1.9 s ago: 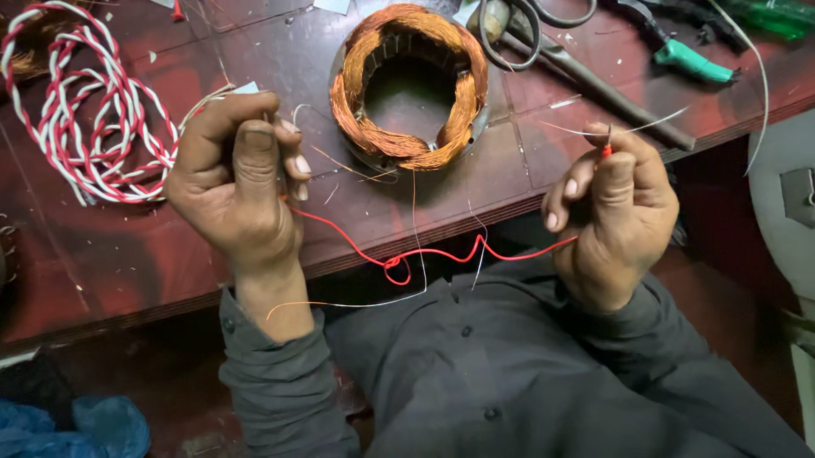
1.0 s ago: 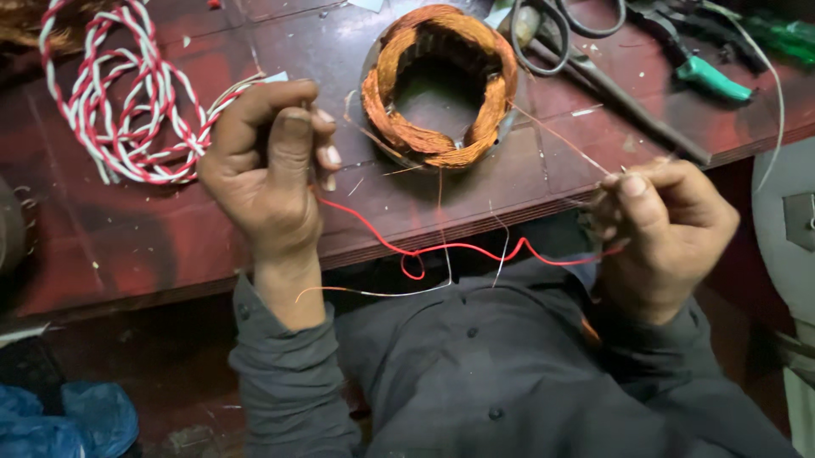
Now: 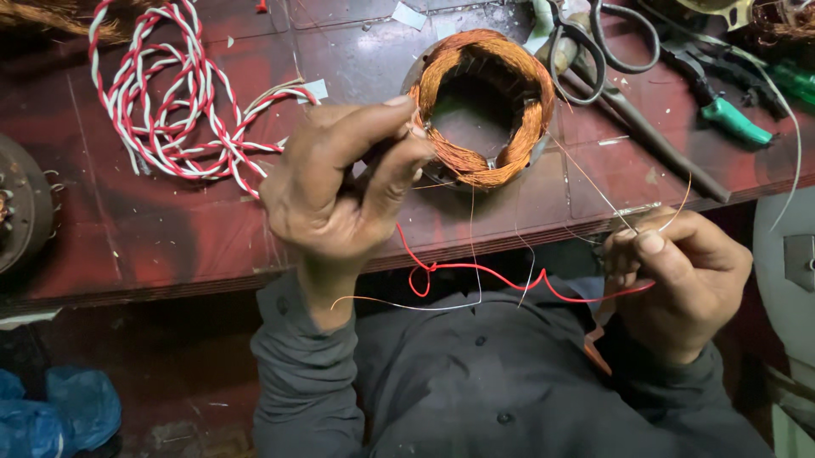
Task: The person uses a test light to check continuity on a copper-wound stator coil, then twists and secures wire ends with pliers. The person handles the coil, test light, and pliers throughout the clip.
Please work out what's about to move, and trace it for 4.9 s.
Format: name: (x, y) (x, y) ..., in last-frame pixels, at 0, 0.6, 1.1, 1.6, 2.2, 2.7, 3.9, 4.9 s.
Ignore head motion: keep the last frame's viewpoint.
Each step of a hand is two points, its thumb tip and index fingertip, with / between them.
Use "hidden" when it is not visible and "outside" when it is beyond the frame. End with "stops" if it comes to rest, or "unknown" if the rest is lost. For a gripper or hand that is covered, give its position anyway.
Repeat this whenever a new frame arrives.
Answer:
left hand: (432, 145)/(394, 103) (445, 150)/(405, 103) (446, 152)/(417, 110) (458, 140)/(424, 96) (458, 136)/(415, 81) (443, 112)/(391, 58) (403, 179)/(335, 133) (443, 150)/(414, 105)

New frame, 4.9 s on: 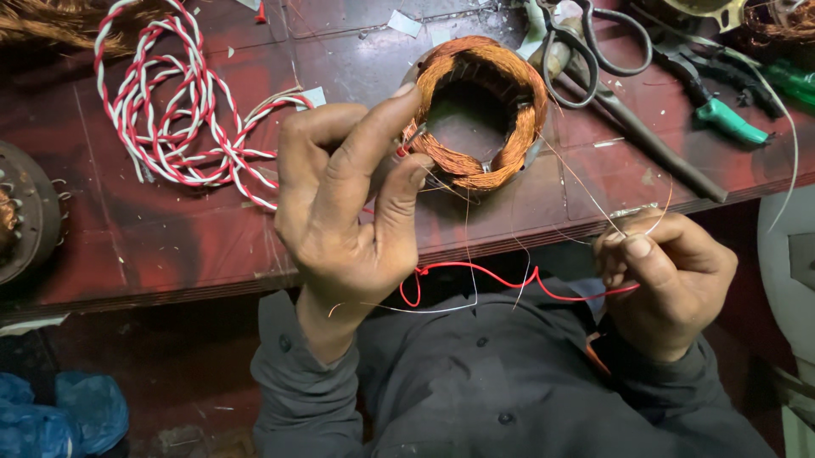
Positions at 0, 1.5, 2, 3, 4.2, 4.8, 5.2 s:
test light with red lead and probe: (424, 268) (419, 269) (414, 262) stops
left hand: (432, 149)/(402, 105) (405, 141)/(387, 105) (317, 81)/(331, 58) (303, 74)/(309, 55) (309, 84)/(314, 65) (314, 85)/(316, 71) (315, 84)/(317, 70)
right hand: (639, 241)/(621, 251) (635, 238)/(616, 249) (629, 237)/(612, 244) (628, 236)/(607, 244) (617, 236)/(597, 244) (615, 237)/(595, 245) (625, 218)/(599, 216)

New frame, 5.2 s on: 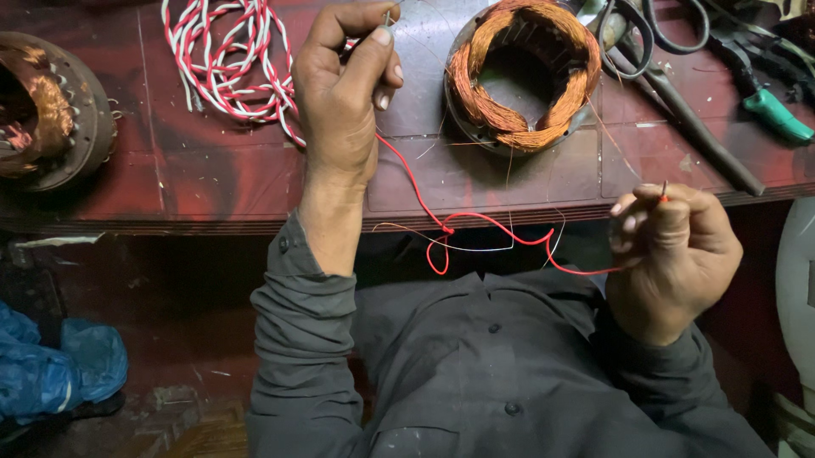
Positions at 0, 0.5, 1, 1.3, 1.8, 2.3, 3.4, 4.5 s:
right hand: (675, 207)/(645, 205) (605, 226)/(602, 223) (570, 424)/(595, 409) (529, 253)/(546, 239) (522, 240)/(533, 231) (521, 247)/(534, 239) (526, 255)/(543, 247) (534, 267)/(549, 262)

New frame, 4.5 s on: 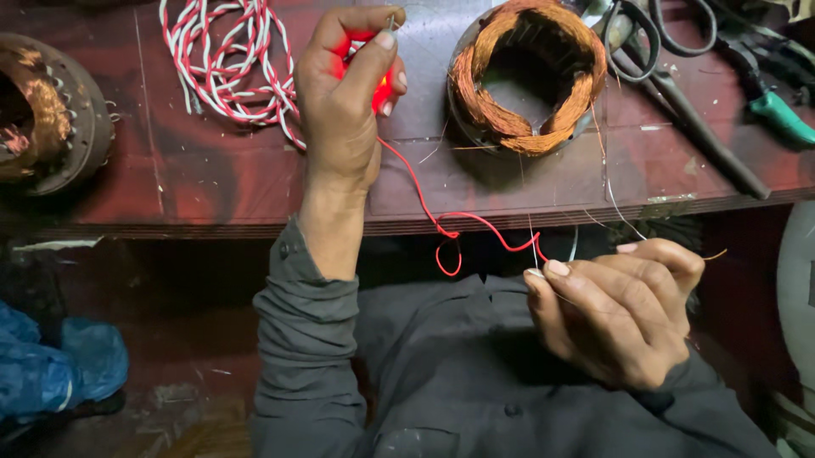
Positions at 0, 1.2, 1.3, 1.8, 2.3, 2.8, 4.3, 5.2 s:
right hand: (537, 271)/(553, 266) (555, 298)/(589, 300) (561, 301)/(591, 306) (573, 338)/(605, 342) (575, 349)/(606, 354) (636, 401)/(668, 409) (549, 230)/(568, 233) (549, 246)/(577, 248)

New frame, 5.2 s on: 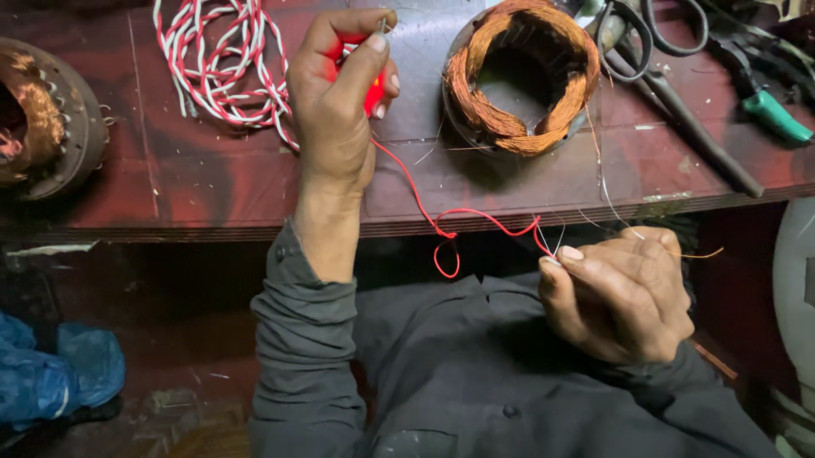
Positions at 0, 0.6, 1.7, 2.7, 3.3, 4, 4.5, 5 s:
right hand: (545, 248)/(573, 250) (548, 257)/(573, 252) (547, 256)/(574, 257) (546, 258)/(572, 258) (545, 255)/(570, 254) (546, 258)/(571, 258) (618, 335)/(649, 332) (537, 392)/(555, 367)

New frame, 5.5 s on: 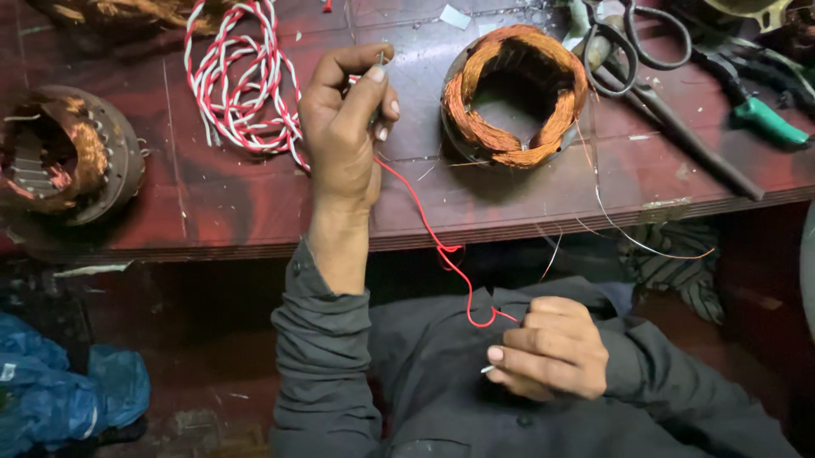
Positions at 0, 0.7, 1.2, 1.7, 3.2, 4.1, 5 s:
right hand: (486, 361)/(496, 349) (583, 251)/(607, 237) (546, 219)/(571, 214) (545, 212)/(564, 215) (541, 220)/(559, 219) (542, 218)/(559, 218) (538, 279)/(560, 270)

